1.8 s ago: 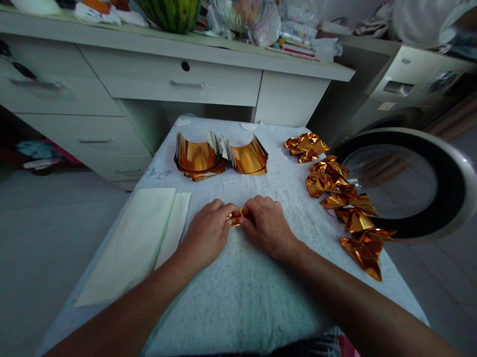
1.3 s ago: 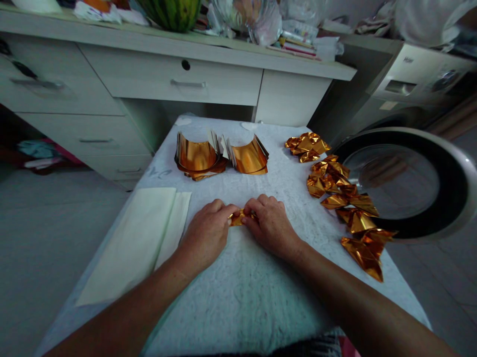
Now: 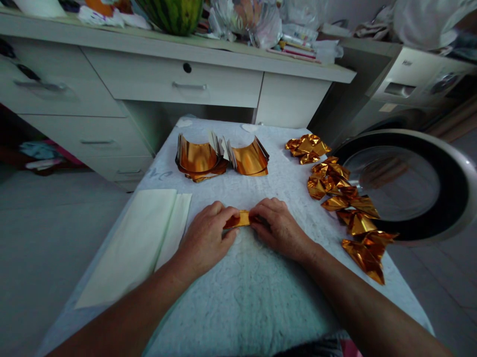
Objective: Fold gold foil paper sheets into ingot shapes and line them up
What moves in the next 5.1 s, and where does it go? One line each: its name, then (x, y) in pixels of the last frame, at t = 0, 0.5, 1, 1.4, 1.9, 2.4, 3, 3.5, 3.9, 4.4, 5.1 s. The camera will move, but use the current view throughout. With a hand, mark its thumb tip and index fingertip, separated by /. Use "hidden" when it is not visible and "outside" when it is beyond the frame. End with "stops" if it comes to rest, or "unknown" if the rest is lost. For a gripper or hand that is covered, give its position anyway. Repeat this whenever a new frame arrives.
gold foil paper ingot: (241, 218) (246, 218) (244, 220) (242, 225) (244, 225) (244, 215) (250, 214) (253, 221) stops
left hand: (234, 228)/(241, 220) (237, 217)/(245, 218) (238, 221)/(244, 222) (240, 226)/(248, 227) (236, 223)/(241, 227) (229, 215)/(233, 219) (235, 221)/(243, 212) (241, 222)/(244, 215) (239, 223)/(241, 214) (242, 223)/(239, 217) (240, 222)/(236, 220)
right hand: (253, 222)/(249, 220) (255, 217)/(252, 220) (253, 221)/(252, 226) (250, 223)/(246, 228) (255, 222)/(249, 224) (260, 225)/(254, 214) (266, 215)/(266, 216) (273, 219)/(268, 215) (277, 220)/(270, 215) (277, 223)/(271, 217) (276, 228)/(268, 224)

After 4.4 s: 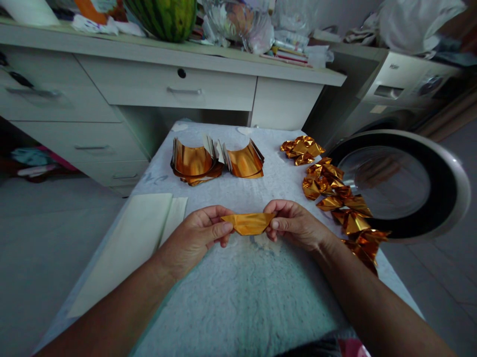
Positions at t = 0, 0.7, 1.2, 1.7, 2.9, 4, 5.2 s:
left hand: (236, 226)/(234, 220) (234, 225)/(231, 223) (236, 227)/(234, 226) (237, 227)/(233, 227) (239, 226)/(235, 225) (242, 226)/(238, 223) (236, 232)/(245, 236)
right hand: (271, 224)/(266, 218) (270, 229)/(263, 226) (271, 230)/(264, 227) (270, 230)/(265, 228) (269, 231)/(264, 226) (272, 227)/(268, 223) (258, 214)/(261, 214)

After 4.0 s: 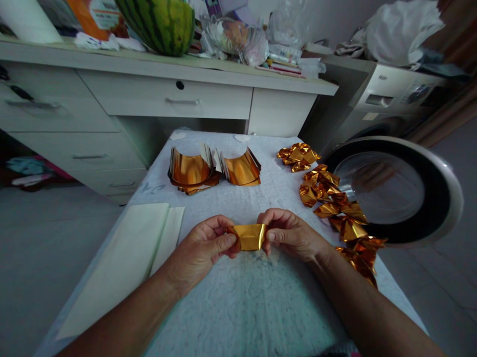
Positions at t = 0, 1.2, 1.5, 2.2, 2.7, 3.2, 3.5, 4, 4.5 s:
gold foil paper ingot: (249, 237) (248, 231) (245, 229) (241, 231) stops
left hand: (239, 237)/(235, 233) (234, 242)/(243, 246) (239, 236)/(236, 221) (230, 228)/(237, 226) (227, 227)/(235, 225) (226, 230)/(235, 227) (233, 230)/(240, 228) stops
right hand: (268, 237)/(265, 233) (256, 223)/(259, 223) (258, 224)/(257, 224) (254, 230)/(249, 230) (248, 232)/(246, 232) (250, 231)/(247, 232) (254, 227)/(252, 227) (253, 232)/(248, 230) (252, 230)/(247, 229)

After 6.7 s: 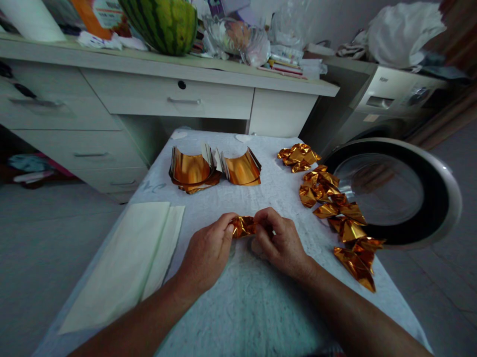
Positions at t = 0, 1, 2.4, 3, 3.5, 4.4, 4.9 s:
gold foil paper ingot: (243, 226) (305, 163) stops
gold foil sheet with white back: (242, 170) (242, 170) (241, 165) (241, 165) (244, 167) (237, 207) (232, 206)
left hand: (233, 225)/(240, 222) (233, 223)/(236, 210) (229, 222)/(231, 215) (229, 223)/(233, 217) (230, 224)/(233, 217) (223, 219)/(226, 211) (223, 215)/(218, 200)
right hand: (259, 228)/(255, 226) (297, 190)/(299, 182) (234, 188)/(236, 182) (238, 181)/(236, 185) (243, 185)/(242, 190) (258, 221)/(251, 214) (258, 220)/(256, 221)

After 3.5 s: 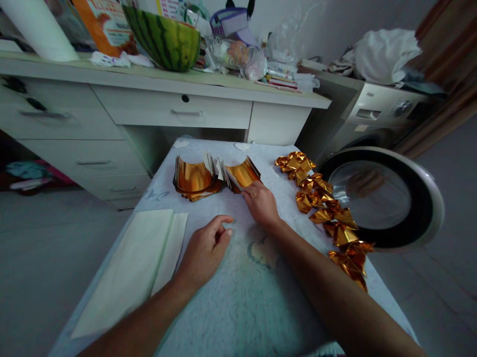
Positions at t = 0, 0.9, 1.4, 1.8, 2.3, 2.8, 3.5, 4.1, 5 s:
gold foil sheet with white back: (244, 176) (238, 215) (234, 214) (232, 220) (236, 231) (242, 226) (244, 228) (242, 233) (241, 237)
left hand: (231, 230)/(234, 224) (225, 226)/(227, 218) (226, 222)/(220, 208) (219, 220)/(210, 199) (220, 223)/(213, 204) (230, 231)/(230, 218) (235, 236)/(239, 223) (232, 228)/(228, 233) (228, 225)/(227, 233)
right hand: (243, 192)/(241, 197) (258, 227)/(251, 220) (257, 226)/(256, 228) (259, 227)/(255, 220) (263, 240)/(257, 234) (261, 226)/(265, 229) (257, 221)/(263, 206) (257, 223)/(257, 223) (257, 222)/(260, 229)

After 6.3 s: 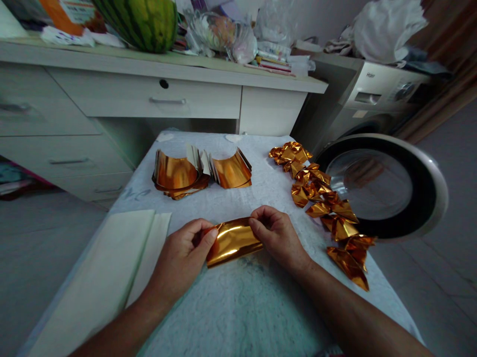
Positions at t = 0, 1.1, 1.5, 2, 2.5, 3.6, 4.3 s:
left hand: (218, 231)/(216, 242) (219, 233)/(218, 240) (219, 237)/(218, 243) (218, 235)/(224, 233) (218, 235)/(224, 235) (223, 240)/(238, 239) (239, 264)/(240, 247)
right hand: (248, 222)/(252, 227) (250, 224)/(251, 226) (251, 224)/(251, 227) (251, 221)/(253, 212) (252, 221)/(251, 223) (249, 226)/(246, 228) (249, 234)/(247, 229)

